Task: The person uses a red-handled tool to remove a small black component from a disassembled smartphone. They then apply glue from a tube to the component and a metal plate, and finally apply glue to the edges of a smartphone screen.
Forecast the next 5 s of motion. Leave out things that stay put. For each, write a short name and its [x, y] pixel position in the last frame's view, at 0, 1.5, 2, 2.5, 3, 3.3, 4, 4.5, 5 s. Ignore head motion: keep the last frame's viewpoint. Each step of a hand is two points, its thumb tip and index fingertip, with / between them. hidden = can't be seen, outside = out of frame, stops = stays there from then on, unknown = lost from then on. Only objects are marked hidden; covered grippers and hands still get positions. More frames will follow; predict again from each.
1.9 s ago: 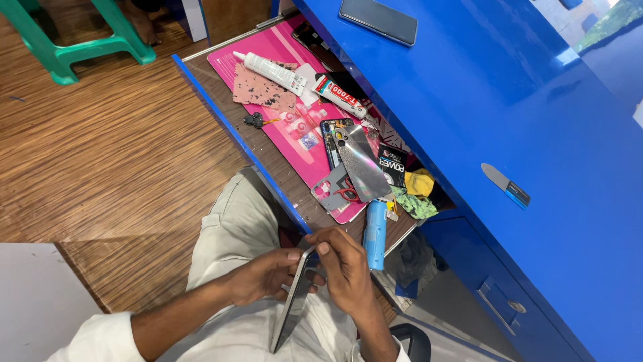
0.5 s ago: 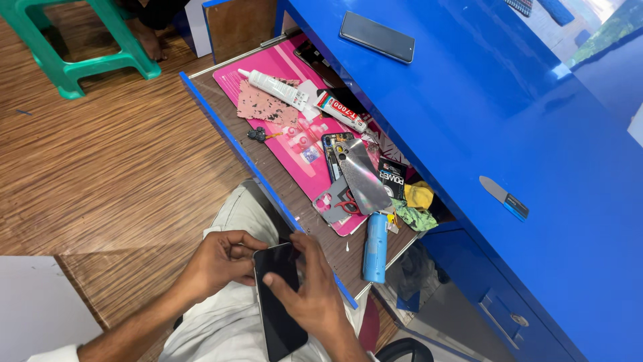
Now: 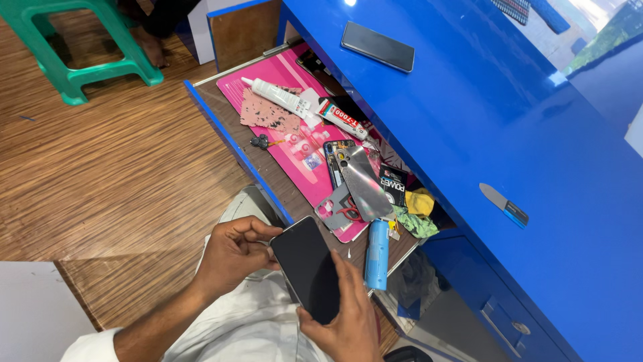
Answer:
black smartphone with silver frame: [307, 269] [329, 245] [318, 228] [266, 176] [262, 166] [264, 172] [281, 182] [284, 188] [281, 193]
red and white T-7000 glue tube: [344, 120] [344, 120] [344, 120] [341, 113] [340, 110] [495, 181] [499, 317] [498, 330] [496, 350]
left hand: [268, 250]/[278, 238] [284, 267]/[313, 216] [273, 253]/[294, 201] [222, 207]/[231, 163] [210, 202]/[226, 158] [215, 204]/[226, 155] [231, 214]/[243, 163] [234, 219]/[246, 169] [232, 222]/[244, 174]
right hand: [302, 314]/[336, 251] [353, 274]/[337, 215] [346, 257]/[338, 194] [359, 129]/[356, 111] [357, 131]/[365, 103] [458, 216]/[459, 164] [524, 319]/[525, 236] outside/[544, 273] outside/[500, 325]

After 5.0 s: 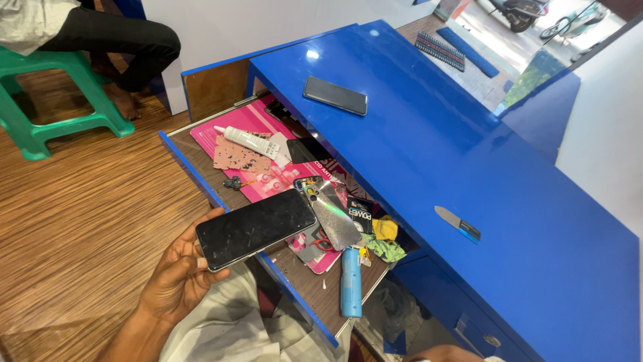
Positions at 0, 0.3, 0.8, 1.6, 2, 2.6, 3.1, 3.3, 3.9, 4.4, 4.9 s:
black smartphone with silver frame: [256, 229] [257, 230] [249, 221] [248, 219] [268, 213] [271, 212] [285, 218] [280, 219] [286, 224] [287, 229] [286, 230]
red and white T-7000 glue tube: [429, 341] [422, 349] [393, 272] [379, 234] [321, 347] [298, 341] [372, 303] [370, 295] [350, 309] [339, 312] [329, 314]
left hand: [208, 260]/[221, 213] [209, 260]/[223, 211] [202, 253]/[214, 206] [205, 251]/[214, 202] [217, 245]/[232, 193] [208, 244]/[234, 189] [229, 248]/[247, 200] [227, 251]/[242, 200] [230, 254]/[246, 205] [230, 258]/[247, 207] [230, 259]/[248, 210]
right hand: outside/[442, 329] outside/[428, 342] outside/[463, 339] [364, 231]/[380, 225] [333, 342]/[334, 314] [403, 302]/[393, 277] [373, 297]/[352, 263] [402, 289]/[345, 271] [334, 305]/[344, 266] [322, 304]/[335, 266] [316, 307]/[328, 271]

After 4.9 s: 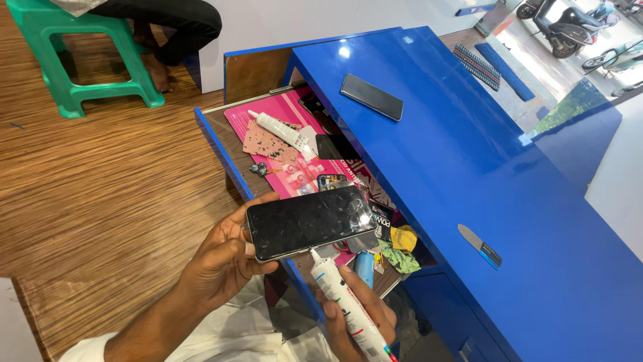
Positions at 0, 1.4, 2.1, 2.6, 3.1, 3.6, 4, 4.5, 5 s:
black smartphone with silver frame: [310, 222] [311, 229] [309, 233] [301, 235] [300, 236] [304, 237] [296, 245] [315, 233] [313, 228]
red and white T-7000 glue tube: [352, 312] [372, 318] [373, 324] [397, 322] [404, 321] [403, 327] [409, 327] [385, 323] [343, 320]
left hand: [255, 244]/[274, 198] [245, 248]/[275, 206] [243, 255]/[276, 210] [240, 263]/[266, 209] [239, 264]/[263, 209] [242, 261]/[267, 208] [241, 274]/[262, 215] [259, 258]/[279, 207] [261, 251]/[276, 204]
right hand: [333, 302]/[348, 268] [345, 298]/[372, 271] [350, 299]/[376, 276] [376, 290]/[398, 269] [385, 290]/[403, 269] [382, 298]/[397, 275] [388, 298]/[400, 275] [361, 299]/[376, 275] [325, 301]/[340, 277]

